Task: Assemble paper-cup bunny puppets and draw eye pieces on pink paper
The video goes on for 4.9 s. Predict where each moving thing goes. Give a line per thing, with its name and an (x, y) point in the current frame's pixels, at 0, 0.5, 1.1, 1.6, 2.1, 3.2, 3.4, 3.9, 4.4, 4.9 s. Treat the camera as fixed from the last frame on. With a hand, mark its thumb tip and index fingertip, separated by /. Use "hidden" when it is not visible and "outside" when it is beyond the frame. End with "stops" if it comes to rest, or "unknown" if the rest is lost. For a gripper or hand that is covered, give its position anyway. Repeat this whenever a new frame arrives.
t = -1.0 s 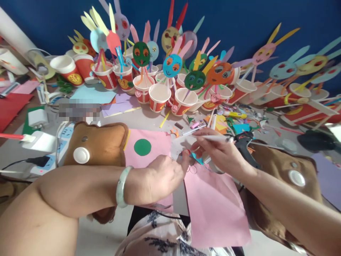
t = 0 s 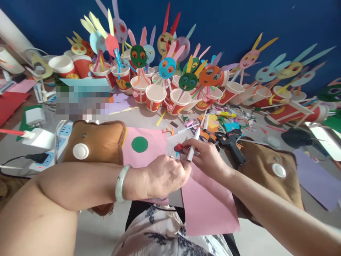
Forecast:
white marker pen: (193, 145) (186, 144) (204, 148) (203, 149) (211, 145) (203, 147) (205, 146) (199, 149) stops
small red round cap: (178, 148) (178, 149) (192, 150) (191, 150) (198, 143) (193, 147) (194, 146) (188, 148) stops
left hand: (172, 172)/(184, 162) (167, 172)/(178, 160) (166, 172)/(174, 163) (167, 177)/(183, 158) (170, 175)/(182, 157) (172, 173)/(177, 161) (172, 180)/(181, 161) (176, 188)/(183, 164) (176, 188)/(183, 163) (173, 193)/(183, 164)
right hand: (184, 151)/(181, 149) (184, 153)/(175, 150) (192, 153)/(192, 148) (195, 154)/(191, 150) (199, 147)/(196, 140) (194, 150)/(192, 147) (195, 148)/(194, 144) (191, 150)/(187, 145) (191, 150)/(185, 146) (192, 153)/(185, 147)

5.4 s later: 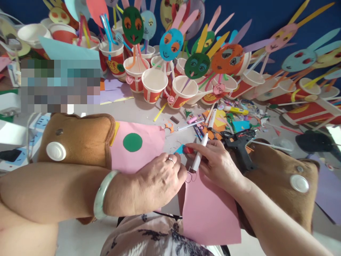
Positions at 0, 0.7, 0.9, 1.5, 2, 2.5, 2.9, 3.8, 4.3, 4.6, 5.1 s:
white marker pen: (200, 153) (200, 152) (200, 153) (201, 154) (221, 175) (216, 174) (215, 175) (211, 172) (209, 171) (208, 169) (206, 168)
left hand: (169, 193)/(179, 167) (172, 163)/(181, 154) (171, 156)/(189, 148) (173, 156)/(189, 153) (171, 157)/(195, 153) (171, 157)/(193, 152) (173, 160)/(192, 153) (174, 159)/(197, 152) (181, 156)/(196, 155) (194, 156)/(192, 156) (194, 156)/(188, 154)
right hand: (194, 154)/(185, 146) (194, 153)/(186, 147) (196, 152)/(186, 148) (198, 155)/(190, 148) (218, 167)/(214, 176) (212, 167)/(211, 175) (211, 167)/(205, 172) unknown

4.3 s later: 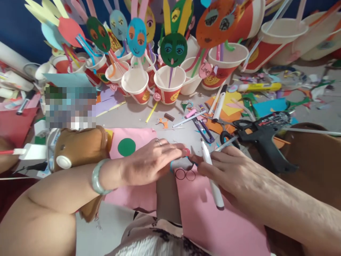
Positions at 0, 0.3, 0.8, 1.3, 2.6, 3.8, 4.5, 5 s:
white marker pen: (212, 174) (210, 172) (208, 170) (208, 171) (241, 159) (221, 164) (220, 168) (236, 147)
left hand: (171, 159)/(191, 156) (186, 157)/(187, 157) (188, 158)/(184, 155) (187, 158)/(187, 154) (169, 157)/(186, 155) (170, 157)/(187, 155) (172, 159)/(188, 155) (168, 157)/(189, 154)
right hand: (218, 172)/(198, 171) (222, 174)/(200, 173) (222, 174)/(193, 166) (221, 174)/(194, 169) (210, 152)/(215, 156) (204, 158)/(207, 163) (200, 163)/(204, 166) (214, 147)/(216, 149)

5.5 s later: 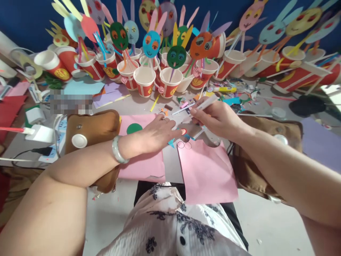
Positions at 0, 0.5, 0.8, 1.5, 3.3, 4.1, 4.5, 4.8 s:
white marker pen: (205, 105) (176, 111) (173, 114) (170, 117) hidden (203, 120) (220, 114) (223, 113)
small red round cap: (183, 132) (183, 132) (183, 132) (182, 133) (182, 132) (186, 132) (196, 119) (198, 119)
left hand: (169, 133)/(182, 133) (167, 137)/(183, 134) (166, 138)/(181, 135) (166, 137)/(177, 139) (164, 136)/(184, 132) (171, 138)/(172, 139) (172, 147)/(170, 148) (168, 154)/(169, 155)
right hand: (189, 110)/(197, 123) (171, 117)/(176, 120) (169, 121)/(177, 124) (171, 125)/(180, 125) unknown

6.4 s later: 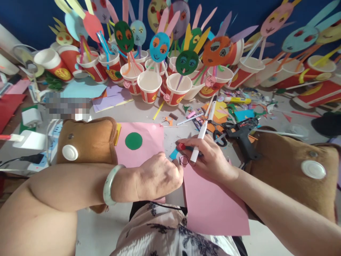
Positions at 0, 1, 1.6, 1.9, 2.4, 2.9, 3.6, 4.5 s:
white marker pen: (199, 142) (208, 138) (205, 139) (204, 139) (223, 136) (221, 144) (208, 142) (214, 148)
left hand: (169, 177)/(176, 169) (168, 180)/(178, 169) (169, 181)/(179, 169) (168, 168)/(182, 151) (167, 156)/(179, 148) (171, 155)/(182, 147) (169, 155)/(179, 150) (166, 154)/(176, 149)
right hand: (182, 151)/(182, 145) (189, 149)/(190, 143) (183, 149)/(187, 144) (184, 148)/(187, 144) (209, 137)/(204, 134) (213, 139)/(203, 137) (197, 145)/(196, 145) (201, 150)/(202, 152)

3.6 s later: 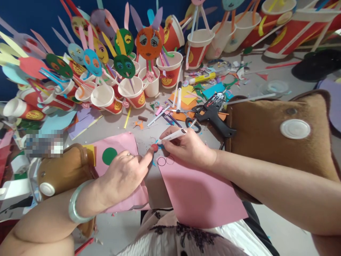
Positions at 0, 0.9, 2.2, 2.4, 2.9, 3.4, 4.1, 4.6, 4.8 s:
white marker pen: (173, 136) (177, 141) (168, 171) (174, 171) (173, 142) (176, 125) (156, 125) (169, 110) (204, 78)
small red round cap: (154, 147) (155, 148) (154, 147) (154, 147) (151, 150) (142, 136) (146, 138) (164, 123) (175, 126)
left hand: (140, 161)/(151, 152) (140, 160)/(151, 151) (142, 159)/(154, 149) (142, 158)/(152, 151) (151, 156)/(153, 154) (143, 142)/(145, 140) (148, 148)/(147, 140) (146, 147)/(148, 140) (140, 143)/(147, 140)
right hand: (163, 142)/(163, 143) (167, 147)/(167, 149) (165, 169)/(159, 173) (165, 168)/(160, 171) (162, 153)/(155, 147) (169, 136)/(162, 130) (142, 145)/(146, 131) (164, 131)/(162, 125) (184, 102)/(186, 95)

